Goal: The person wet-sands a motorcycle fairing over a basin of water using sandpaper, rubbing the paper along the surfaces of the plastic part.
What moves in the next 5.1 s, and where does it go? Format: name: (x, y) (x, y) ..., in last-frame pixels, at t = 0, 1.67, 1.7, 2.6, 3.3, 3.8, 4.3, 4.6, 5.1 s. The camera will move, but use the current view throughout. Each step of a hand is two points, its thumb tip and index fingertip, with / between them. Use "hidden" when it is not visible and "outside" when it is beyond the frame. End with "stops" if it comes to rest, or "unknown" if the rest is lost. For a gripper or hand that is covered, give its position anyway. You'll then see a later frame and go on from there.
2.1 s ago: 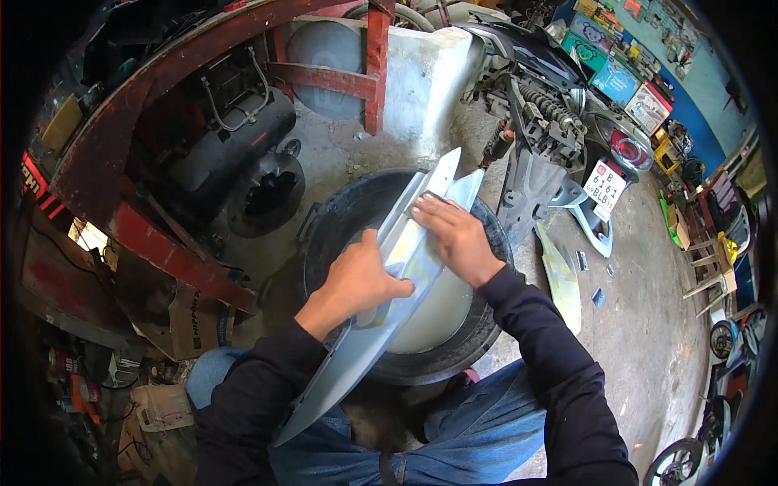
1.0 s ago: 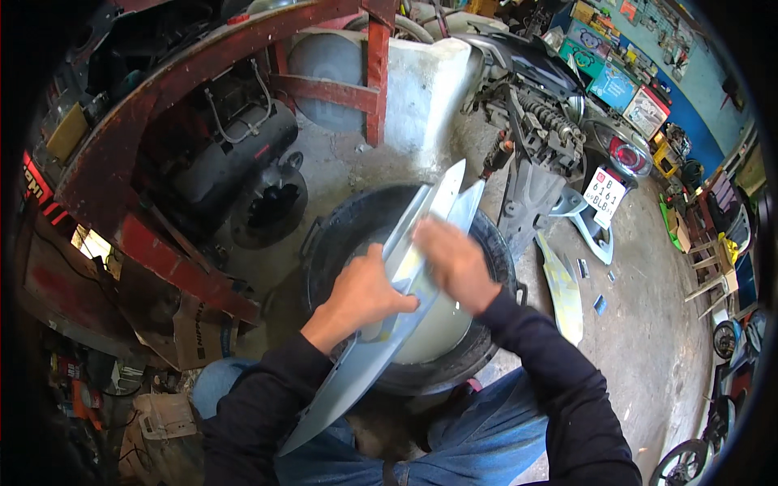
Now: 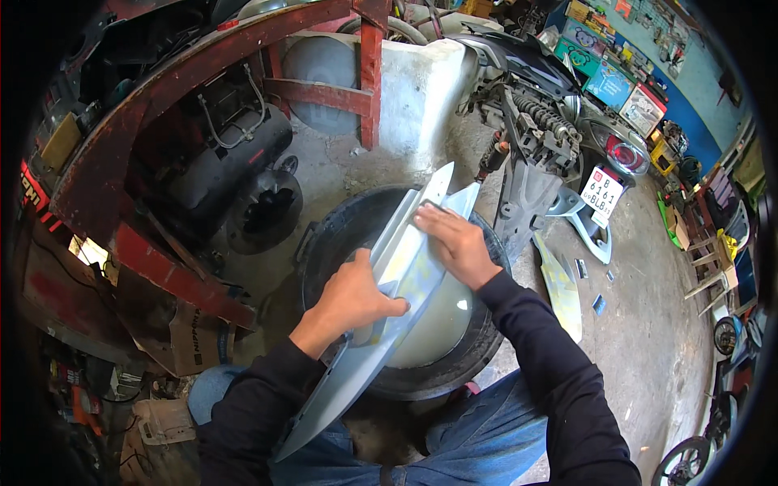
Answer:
small folded gray sandpaper: (428, 210) (427, 217) (416, 232) (404, 257) (419, 234) (424, 223) (423, 215) (430, 220) (430, 214)
right hand: (436, 235)/(415, 214) (422, 255)/(405, 241) (421, 258)/(405, 245) (418, 276)/(395, 265) (423, 264)/(404, 243) (427, 256)/(413, 236) (433, 245)/(414, 225) (434, 253)/(416, 231) (435, 245)/(417, 223)

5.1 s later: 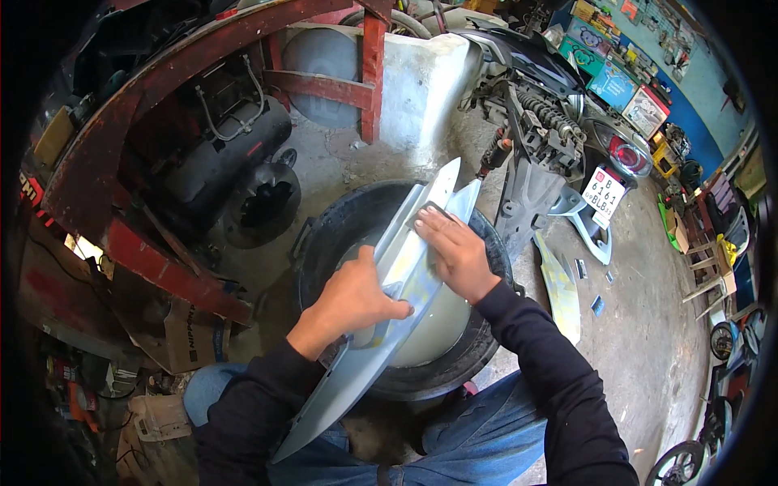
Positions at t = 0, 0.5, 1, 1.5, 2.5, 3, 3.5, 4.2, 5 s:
small folded gray sandpaper: (429, 213) (423, 218) (413, 232) (409, 238) (399, 254) (401, 255) (405, 248) (428, 210) (426, 210)
right hand: (433, 244)/(416, 222) (425, 251)/(412, 228) (420, 266)/(402, 242) (415, 275)/(398, 252) (410, 281)/(391, 259) (409, 289)/(391, 268) (410, 284)/(393, 262) (431, 242)/(415, 215) (431, 236)/(416, 216)

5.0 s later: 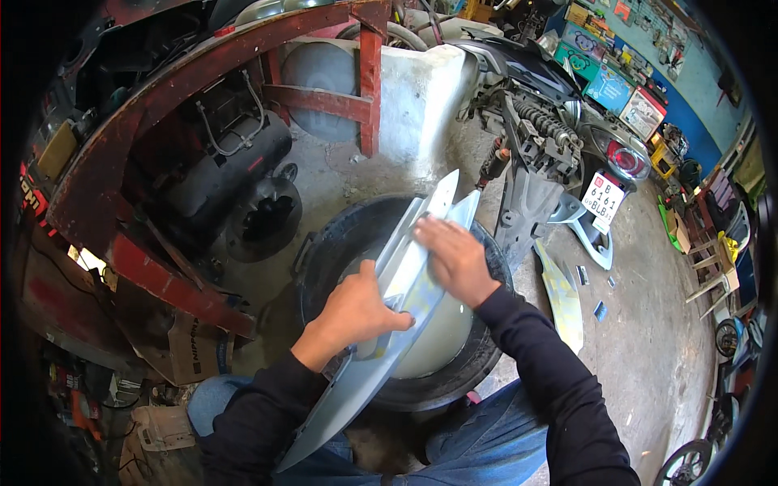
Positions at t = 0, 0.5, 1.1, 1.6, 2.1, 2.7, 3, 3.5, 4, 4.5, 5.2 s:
small folded gray sandpaper: (428, 224) (425, 232) (436, 237) (460, 231) (414, 259) (432, 237) (436, 230) (436, 230) (436, 230) (434, 232) (426, 238)
right hand: (432, 249)/(418, 230) (434, 257)/(418, 238) (443, 232)/(446, 199) (454, 237)/(455, 221) (424, 285)/(404, 262) (431, 271)/(413, 247) (428, 273)/(413, 251) (429, 268)/(417, 246) (425, 266)/(416, 249) (426, 268)/(415, 250) (422, 275)/(410, 258)

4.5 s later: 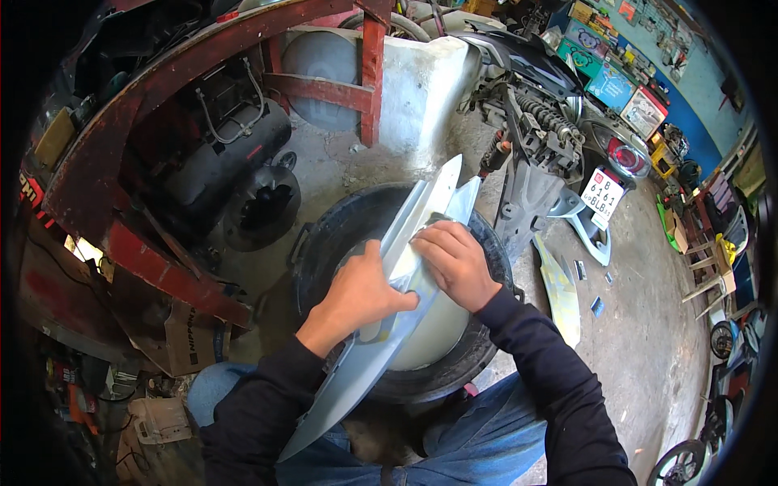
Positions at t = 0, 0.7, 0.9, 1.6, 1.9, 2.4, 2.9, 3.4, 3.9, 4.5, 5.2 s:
small folded gray sandpaper: (436, 222) (428, 228) (421, 247) (421, 251) (422, 251) (424, 247) (422, 249) (426, 248) (424, 252) (436, 220) (421, 242)
right hand: (427, 259)/(417, 240) (423, 266)/(411, 248) (417, 285)/(403, 267) (416, 282)/(404, 265) (415, 291)/(402, 273) (419, 283)/(402, 266) (415, 286)/(399, 270) (423, 282)/(402, 263) (418, 293)/(401, 276) (433, 256)/(419, 235) (424, 281)/(403, 265)

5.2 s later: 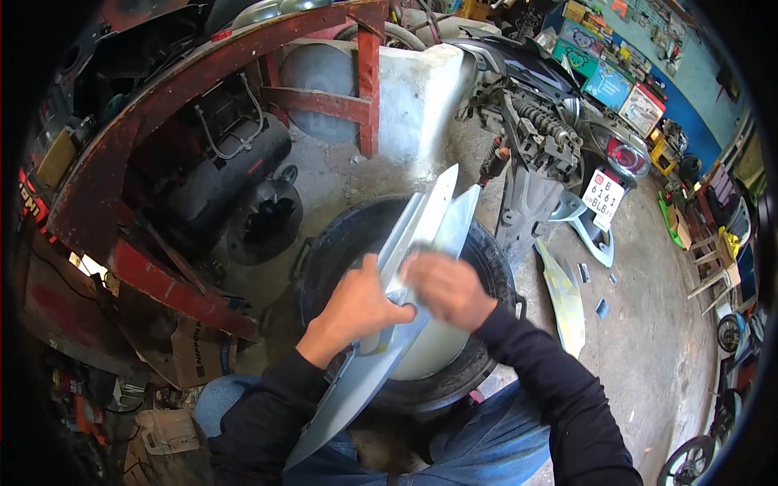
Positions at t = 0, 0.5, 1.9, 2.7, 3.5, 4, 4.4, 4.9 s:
long pale blue motorcycle fairing: (394, 329) (392, 329) (389, 324) (373, 325) (368, 319) (376, 318) (373, 324) (376, 326)
small folded gray sandpaper: (419, 253) (417, 258) (440, 208) (443, 306) hidden hidden hidden hidden
left hand: (408, 309)/(373, 269) (409, 310)/(375, 271) (405, 303)/(370, 262) (391, 298)/(356, 255) (387, 295)/(351, 253) (395, 295)/(356, 258) (389, 302)/(352, 263) (396, 303)/(354, 263)
right hand: (424, 291)/(401, 276) (416, 294)/(396, 276) (437, 238)/(419, 216) (440, 288)/(437, 285) (384, 278)/(358, 262) (407, 259)/(385, 228) (396, 277)/(367, 254) (441, 238)/(417, 197)

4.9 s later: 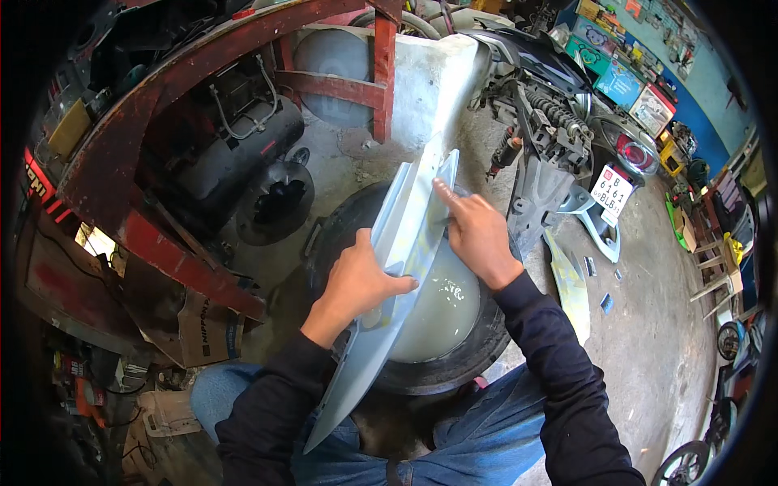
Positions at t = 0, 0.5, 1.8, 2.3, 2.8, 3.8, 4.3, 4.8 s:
left hand: (411, 281)/(370, 241) (408, 281)/(369, 240) (402, 283)/(369, 242) (398, 278)/(366, 240) (397, 277)/(365, 240) (393, 284)/(364, 240) stops
right hand: (457, 219)/(436, 177) (434, 264)/(396, 227) (415, 273)/(391, 250) (411, 269)/(392, 241) stops

